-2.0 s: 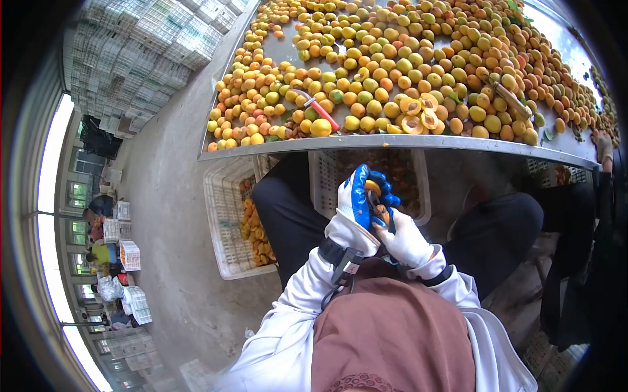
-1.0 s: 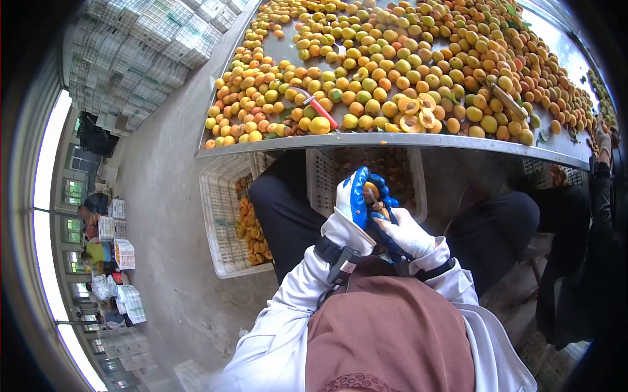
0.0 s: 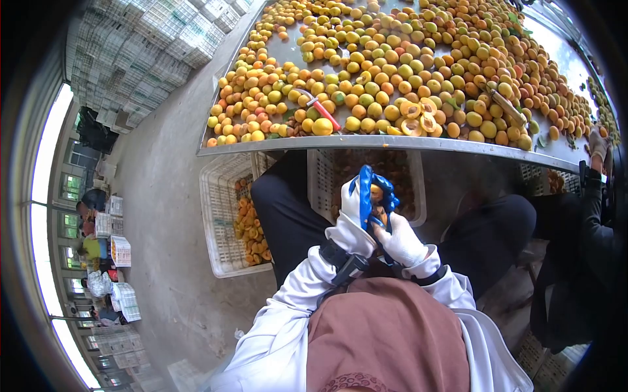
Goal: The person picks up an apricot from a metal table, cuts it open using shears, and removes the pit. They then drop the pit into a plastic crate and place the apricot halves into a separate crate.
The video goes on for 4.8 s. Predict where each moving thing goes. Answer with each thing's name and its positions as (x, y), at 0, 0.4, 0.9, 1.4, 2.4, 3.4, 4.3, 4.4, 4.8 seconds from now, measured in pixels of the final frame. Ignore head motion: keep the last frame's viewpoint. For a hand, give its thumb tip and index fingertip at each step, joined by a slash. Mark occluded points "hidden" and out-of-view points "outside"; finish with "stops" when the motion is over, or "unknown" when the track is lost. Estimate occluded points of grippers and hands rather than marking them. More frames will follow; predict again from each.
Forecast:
wooden-handled pitting tool with metal loop: (380, 214) (381, 220) (380, 214) (391, 200) (386, 208) (372, 213) (372, 219) (372, 220) (376, 210)
apricot half: (394, 130) (394, 130) (394, 130) (394, 130) hidden (352, 192) (362, 200) (362, 201) (364, 192)
left hand: (363, 167)/(383, 186) (369, 170)/(383, 185) (355, 171)/(378, 180) (372, 178)/(389, 178) (415, 116)/(405, 94) (345, 176)/(358, 178) (353, 176)/(371, 192) (356, 176)/(372, 195) (350, 170)/(372, 184)
right hand: (371, 224)/(371, 222) (372, 227)/(370, 215) (379, 231)/(369, 227) (380, 207)/(387, 194) (383, 220)/(393, 213) (369, 224)/(376, 217) (367, 228)/(374, 226) (367, 228)/(372, 227) (369, 216)/(369, 224)

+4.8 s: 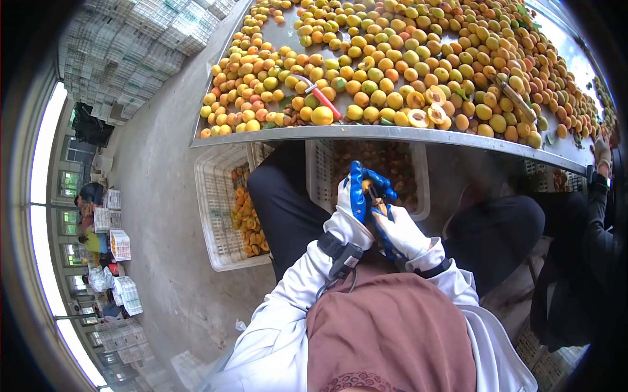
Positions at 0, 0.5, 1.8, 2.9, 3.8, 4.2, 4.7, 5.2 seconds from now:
wooden-handled pitting tool with metal loop: (380, 206) (376, 214) (397, 197) (379, 202) (415, 184) (385, 204) (384, 207) (384, 210)
apricot half: (418, 119) (418, 119) hidden (373, 183) (378, 193) (375, 188) (380, 188) (375, 190)
left hand: (352, 164)/(376, 178) (368, 171)/(367, 192) (428, 121)/(420, 103) (360, 167)/(380, 170) (373, 172)/(388, 186) (364, 170)/(384, 179) (372, 173)/(386, 181) (366, 157)/(381, 181)
right hand: (373, 213)/(372, 220) (372, 220)/(368, 201) (390, 202)/(394, 202) (374, 212)/(376, 205) (399, 197)/(403, 191) (381, 212)/(382, 218) (379, 213)/(383, 215) (379, 214)/(373, 225)

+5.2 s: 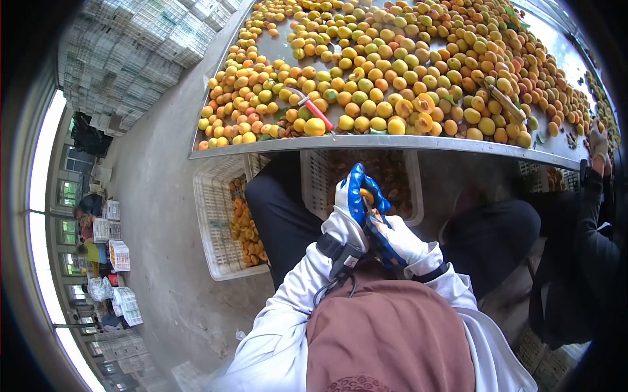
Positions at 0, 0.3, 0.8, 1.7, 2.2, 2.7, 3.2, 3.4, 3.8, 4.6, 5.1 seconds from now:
wooden-handled pitting tool with metal loop: (376, 216) (374, 218) (376, 220) (377, 222) (378, 219) (377, 223) (389, 198) (393, 194) (388, 200) (409, 191) (396, 198)
apricot half: (366, 197) (362, 198) (365, 199) (365, 197) (368, 194) (363, 198) (373, 195) (384, 200) (375, 203) (384, 218) (238, 199)
left hand: (357, 165)/(372, 188) (363, 167)/(368, 187) (359, 164)/(370, 189) (359, 163)/(370, 189) (361, 161)/(374, 187) (362, 170)/(370, 185) (365, 181)/(378, 180) (377, 190)/(387, 189) (373, 198)/(379, 192) (387, 215)/(394, 207) (228, 191)/(223, 174)
right hand: (370, 219)/(366, 231) (371, 225)/(365, 234) (367, 226)/(366, 228) (370, 228)/(364, 226) (371, 226)/(364, 214) (375, 235)/(367, 221) (377, 211)/(385, 193) (380, 208)/(385, 195) (379, 215)/(385, 203) (392, 194)/(394, 197) (387, 206)/(397, 202)

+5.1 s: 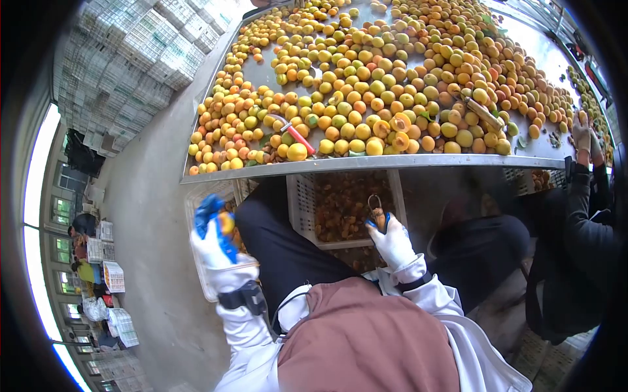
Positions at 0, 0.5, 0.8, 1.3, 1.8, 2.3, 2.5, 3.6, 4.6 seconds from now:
wooden-handled pitting tool with metal loop: (378, 216) (370, 222) (375, 220) (396, 208) (390, 207) (361, 229) stops
apricot half: (382, 128) (382, 128) (376, 149) (364, 192) (364, 220) (352, 212) (353, 212) (350, 216) (350, 216)
left hand: (217, 216)/(212, 200) (377, 130)/(372, 110) (381, 127)/(382, 113) (357, 187)/(363, 179) (360, 209)/(369, 214) (341, 199)/(352, 203) (341, 200)/(354, 201) (334, 196)/(356, 203) (334, 193)/(355, 206)
right hand: (368, 224)/(379, 220) (364, 232)/(373, 227) (370, 232)/(378, 227) (375, 219)/(383, 209) (376, 218)/(381, 213) (358, 238)/(357, 240) (358, 237)/(357, 239) (357, 239)/(354, 238) (353, 236)/(350, 238)

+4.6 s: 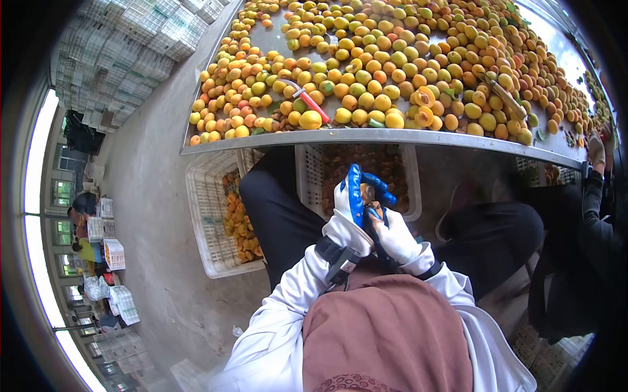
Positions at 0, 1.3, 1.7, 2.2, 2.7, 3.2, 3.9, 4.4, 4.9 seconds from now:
wooden-handled pitting tool with metal loop: (376, 208) (371, 221) (373, 216) (384, 204) (376, 207) (409, 189) (378, 202) (376, 206) (377, 212)
apricot half: (424, 97) (424, 97) (424, 97) (424, 97) (424, 97) (393, 110) (362, 185) (368, 191) (364, 197)
left hand: (353, 167)/(374, 182) (356, 169)/(372, 189) (363, 168)/(372, 193) (236, 175)/(243, 174) (413, 104)/(401, 77) (400, 100)/(402, 101) (350, 170)/(369, 172) (355, 172)/(376, 180) (356, 171)/(374, 189)
right hand: (370, 214)/(365, 216) (366, 221)/(361, 213) (375, 220)/(367, 236) (375, 214)/(385, 215) (371, 218)/(383, 212) (398, 199)/(402, 194) (372, 213)/(375, 204) (370, 217)/(376, 213) (374, 218)/(374, 232)

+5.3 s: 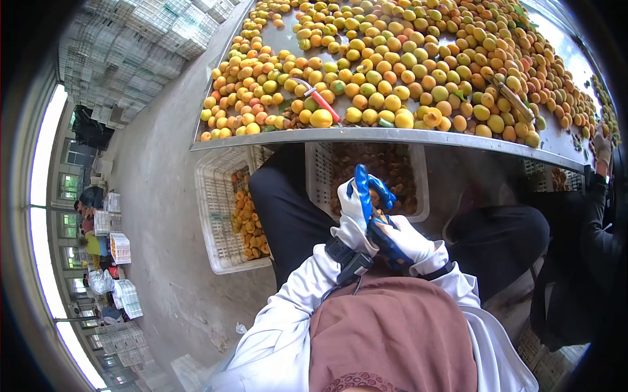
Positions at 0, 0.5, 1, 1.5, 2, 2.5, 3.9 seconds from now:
wooden-handled pitting tool with metal loop: (380, 216) (395, 195) (382, 207) (394, 205) (390, 201) (377, 209) (375, 218)
apricot half: (373, 198) (348, 182) hidden hidden hidden hidden hidden
apricot half: (432, 117) (432, 117) (432, 117) (389, 145) (341, 177) (365, 195) (368, 202)
left hand: (359, 166)/(383, 192) (328, 159)/(347, 168) (335, 139)/(324, 115) (436, 111)/(429, 100) (324, 158)/(346, 163) (350, 170)/(374, 182) (357, 167)/(373, 194)
right hand: (375, 223)/(370, 232) (394, 208)/(391, 219) (376, 217)/(384, 216) (388, 212)/(395, 209) (383, 211)/(389, 203) (372, 220)/(379, 217) (371, 231)/(365, 228)

